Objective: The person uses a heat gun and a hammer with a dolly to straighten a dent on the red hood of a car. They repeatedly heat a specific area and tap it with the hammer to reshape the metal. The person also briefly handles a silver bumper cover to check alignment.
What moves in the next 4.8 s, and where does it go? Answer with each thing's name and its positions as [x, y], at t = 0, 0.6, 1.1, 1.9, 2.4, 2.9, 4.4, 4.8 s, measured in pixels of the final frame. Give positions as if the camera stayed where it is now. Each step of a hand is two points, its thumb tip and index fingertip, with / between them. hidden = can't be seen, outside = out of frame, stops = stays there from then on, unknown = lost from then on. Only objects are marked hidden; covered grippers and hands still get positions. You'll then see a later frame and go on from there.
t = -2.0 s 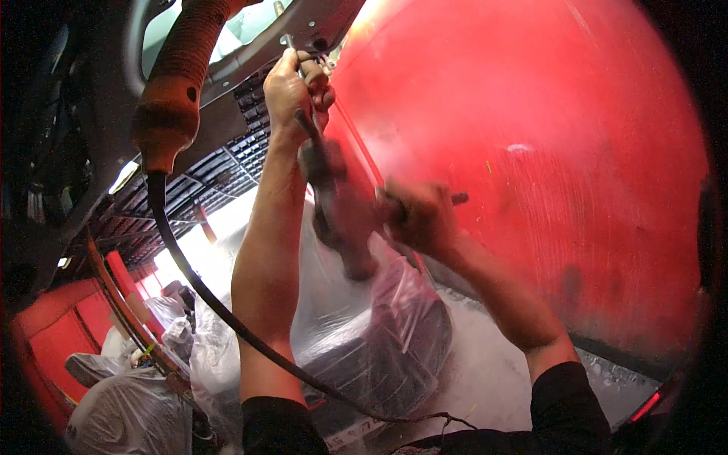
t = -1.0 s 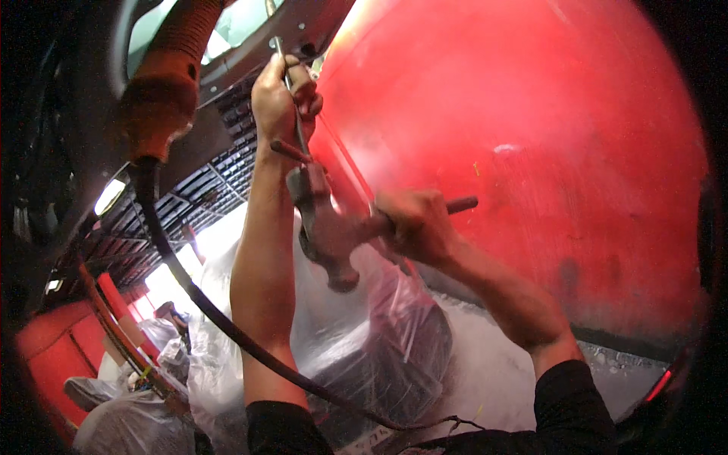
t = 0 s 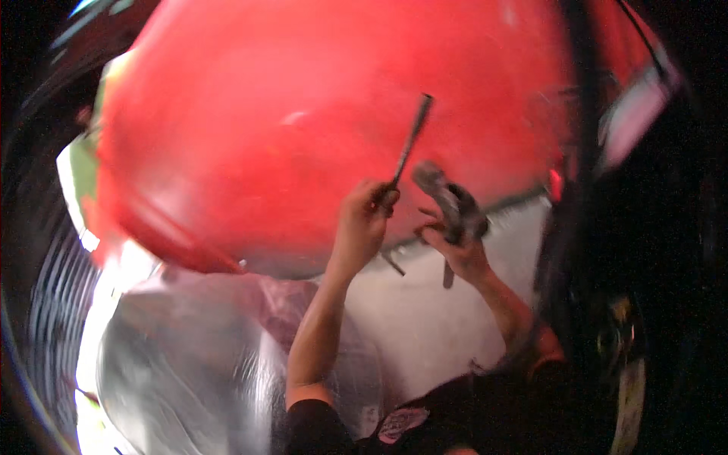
ball-peen hammer: [452, 208] [582, 312] [621, 359] [631, 365] stops
T-handle socket wrench: [398, 176] [586, 331] [618, 379] hidden hidden hidden hidden hidden
left hand: [390, 195]/[392, 193] [463, 293]/[464, 292] [428, 399]/[421, 402] [459, 358]/[464, 358] [495, 348]/[501, 347] [470, 385]/[473, 383] [484, 359]/[489, 350] [438, 306]/[453, 300]
right hand: [429, 233]/[432, 197] [584, 331]/[593, 323] [621, 369]/[631, 365] [653, 373]/[668, 347] unknown

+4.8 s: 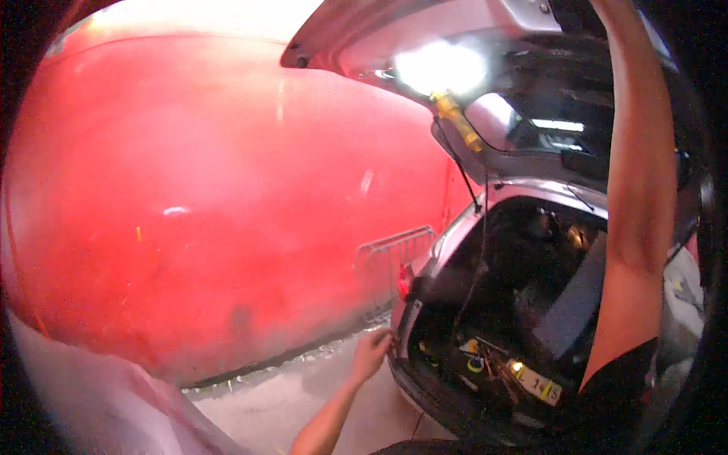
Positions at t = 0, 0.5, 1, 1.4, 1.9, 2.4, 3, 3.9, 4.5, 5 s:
silver car tailgate: [506, 40] [503, 184] [490, 284] [497, 284] [484, 284] [481, 292] [490, 294] [485, 295] [482, 291] [457, 269]
left hand: [389, 336]/[394, 333] [270, 303]/[275, 288] [317, 257]/[331, 232] [322, 204]/[329, 189] [322, 229]/[334, 204] [330, 243]/[343, 214] [322, 235]/[337, 213] [317, 232]/[335, 212] [325, 226]/[340, 206] [315, 228]/[333, 208]
right hand: [571, 26]/[561, 11] [558, 316]/[590, 255] outside/[512, 432] outside/[517, 433] outside/[501, 434] outside/[494, 441] outside/[492, 431] outside/[488, 429] outside/[487, 428] [497, 454]/[502, 436]

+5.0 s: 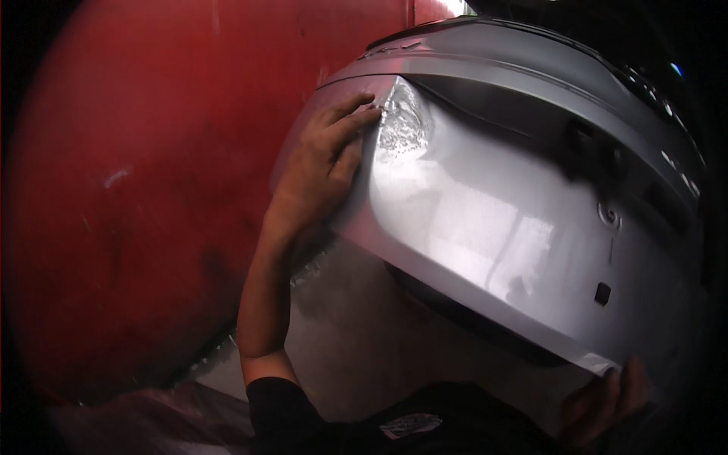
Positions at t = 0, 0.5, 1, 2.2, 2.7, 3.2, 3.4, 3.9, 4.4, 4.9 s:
silver car tailgate: [535, 188] [569, 81] outside hidden hidden hidden hidden hidden hidden hidden
left hand: [355, 142]/[379, 110] outside unknown
right hand: [611, 380]/[624, 367] [682, 179]/[691, 152] [574, 114]/[576, 95] [468, 207]/[466, 190] [474, 235]/[475, 221] [457, 227]/[457, 212] [464, 227]/[462, 209] [420, 266]/[411, 258] [484, 270]/[484, 264] [493, 289]/[496, 281]

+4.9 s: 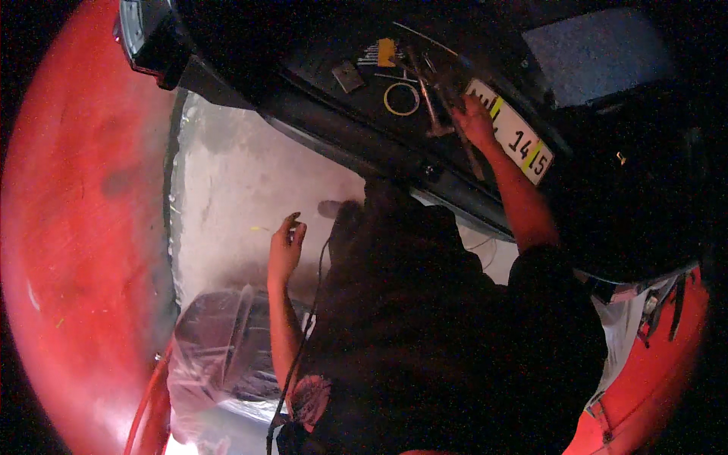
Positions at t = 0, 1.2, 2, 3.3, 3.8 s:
ball-peen hammer: [446, 85] [433, 98] [309, 186] [456, 62] [228, 345]
T-handle socket wrench: [461, 119] [450, 129] [325, 178] [396, 72] hidden
long blue-handled screwdriver: [452, 52] [452, 52] [452, 52] [428, 47] [197, 257]
left hand: [303, 224]/[298, 213] [346, 178]/[345, 159] [283, 200]/[275, 168] [329, 174]/[324, 157] [224, 250]/[217, 229]
right hand: [453, 110]/[464, 94] [439, 121]/[444, 104] [341, 178]/[333, 160] [464, 85]/[467, 67] [260, 264]/[252, 243]

